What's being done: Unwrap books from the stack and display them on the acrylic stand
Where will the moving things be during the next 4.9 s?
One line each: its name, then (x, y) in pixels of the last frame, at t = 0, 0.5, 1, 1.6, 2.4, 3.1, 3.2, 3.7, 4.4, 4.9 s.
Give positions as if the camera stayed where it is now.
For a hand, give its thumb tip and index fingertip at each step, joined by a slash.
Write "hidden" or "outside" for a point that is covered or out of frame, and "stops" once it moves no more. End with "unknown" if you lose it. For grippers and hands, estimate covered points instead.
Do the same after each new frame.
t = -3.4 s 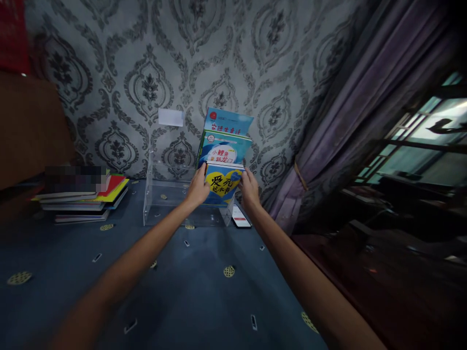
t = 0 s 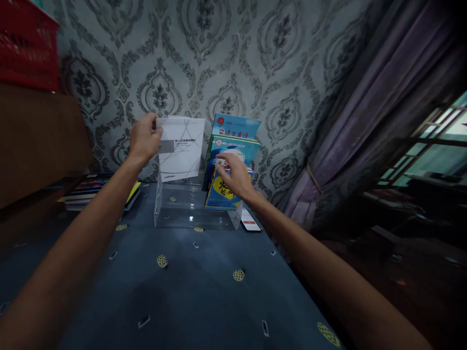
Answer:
thin white booklet: hidden hidden (183, 160) (185, 168) (182, 172) (181, 180) (180, 182) (174, 191) (176, 151) (182, 155)
right hand: (218, 164)/(213, 157) (224, 175)/(217, 168) (219, 177)/(212, 168) (202, 182)/(201, 173) (197, 186)/(195, 187) (195, 192)/(193, 194) (194, 193)/(193, 196) (196, 201)/(191, 191) (195, 224)/(188, 216) (194, 225)/(187, 217)

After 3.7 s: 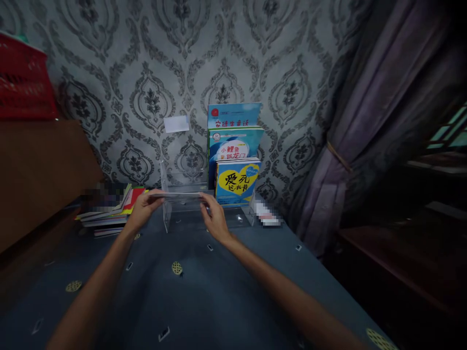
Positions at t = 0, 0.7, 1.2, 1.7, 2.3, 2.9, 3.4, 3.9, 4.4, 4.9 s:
thin white booklet: (177, 195) (173, 154) (179, 157) (185, 167) (183, 185) (172, 140) (177, 143) (182, 158) (184, 180) (185, 179)
left hand: (168, 199)/(167, 198) (158, 158)/(155, 153) (165, 159)/(163, 152) (171, 169)/(171, 164) (170, 188)/(168, 186) (159, 149)/(154, 144) (163, 150)/(161, 143) (168, 162)/(167, 158) (174, 179)/(174, 177) (170, 182)/(171, 173)
right hand: (201, 203)/(195, 193) (205, 227)/(197, 219) (204, 228)/(196, 221) stops

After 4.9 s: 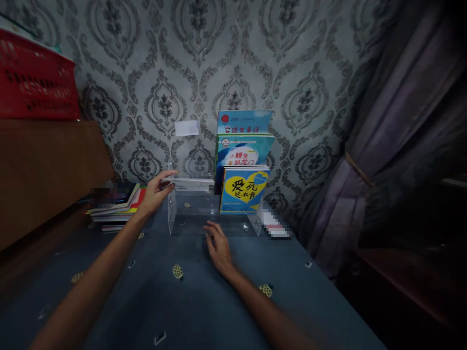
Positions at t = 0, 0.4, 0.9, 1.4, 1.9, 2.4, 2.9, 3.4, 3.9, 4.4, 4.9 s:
thin white booklet: (191, 183) (191, 175) (188, 149) (188, 136) (186, 121) (188, 123) (183, 118) (185, 152) (183, 167) (181, 183) (189, 197)
left hand: (176, 185)/(178, 175) (175, 174)/(177, 174) (171, 148)/(174, 144) (173, 127)/(172, 129) (170, 114)/(168, 115) (173, 117)/(171, 116) (167, 115)/(162, 116) (170, 150)/(167, 148) (164, 164)/(162, 162) (163, 181)/(162, 177) (172, 199)/(169, 198)
right hand: (208, 234)/(201, 228) (208, 234)/(201, 229) (208, 234)/(201, 229) (208, 234)/(201, 229) (208, 234)/(201, 229) (208, 234)/(201, 229) (208, 234)/(200, 228) (208, 235)/(200, 229) (209, 228)/(204, 218) (205, 205)/(201, 204) (212, 214)/(209, 215)

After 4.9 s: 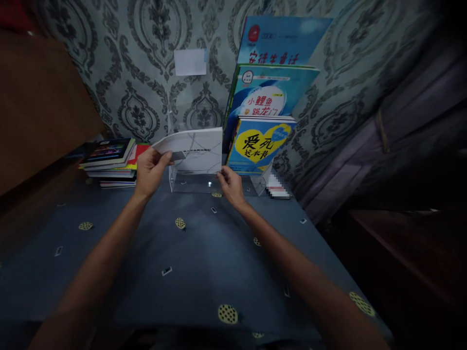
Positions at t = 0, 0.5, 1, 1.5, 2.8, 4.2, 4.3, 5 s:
thin white booklet: (193, 152) (203, 170) (207, 174) (204, 180) stops
dark blue book with Earth cover: (107, 152) (107, 152) (107, 152) (107, 152) (112, 155) (150, 230) (154, 230) (187, 229)
left hand: (174, 152)/(171, 152) (173, 171)/(174, 169) (174, 172)/(176, 171) (174, 181)/(178, 177) (123, 166)/(119, 158) (194, 225)/(196, 221) (169, 215)/(170, 206) (177, 221)/(181, 213)
right hand: (217, 173)/(214, 174) (234, 172)/(232, 171) (238, 169)/(234, 165) (232, 184)/(227, 182) (218, 205)/(218, 211) (218, 208)/(218, 214) (216, 210)/(216, 216) (194, 223)/(189, 212)

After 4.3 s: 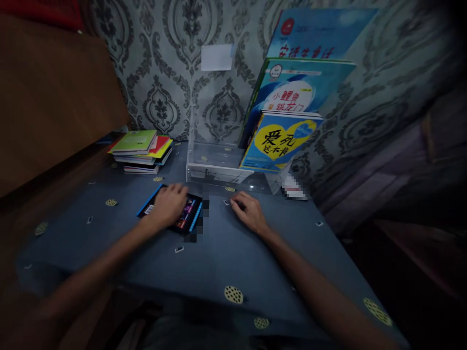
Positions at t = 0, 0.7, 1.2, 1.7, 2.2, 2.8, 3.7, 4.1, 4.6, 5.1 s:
dark blue book with Earth cover: (173, 210) (203, 213) (202, 212) (204, 214) (203, 218) (201, 218) (212, 210) (223, 206) (217, 209) (208, 223)
left hand: (185, 200)/(186, 193) (192, 207)/(195, 201) (190, 206)/(192, 200) (187, 205)/(189, 201) (192, 209)/(194, 203) (199, 245)/(207, 218) (197, 226)/(197, 227) (191, 212)/(195, 217) (194, 197)/(185, 207) (188, 211)/(183, 216)
right hand: (230, 201)/(229, 207) (208, 211)/(203, 201) (211, 212)/(213, 199) (214, 209)/(215, 200) (213, 213)/(212, 205) (207, 225)/(203, 210) (221, 225)/(215, 217) (228, 215)/(225, 207) (229, 211)/(224, 217) (220, 218)/(231, 231)

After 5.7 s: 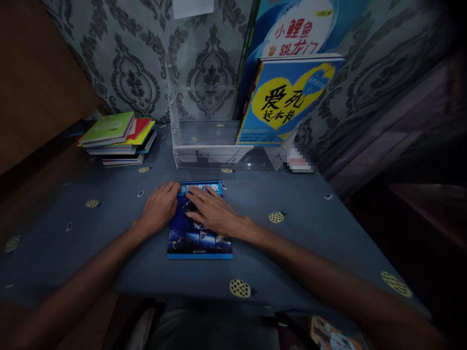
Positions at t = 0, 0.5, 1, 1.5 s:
left hand: (172, 196)/(181, 194) (174, 195)/(182, 193) (201, 191)/(209, 192) (206, 193)/(214, 193)
right hand: (186, 213)/(183, 196) (217, 195)/(209, 184) (222, 209)/(212, 203) (216, 272)/(201, 240)

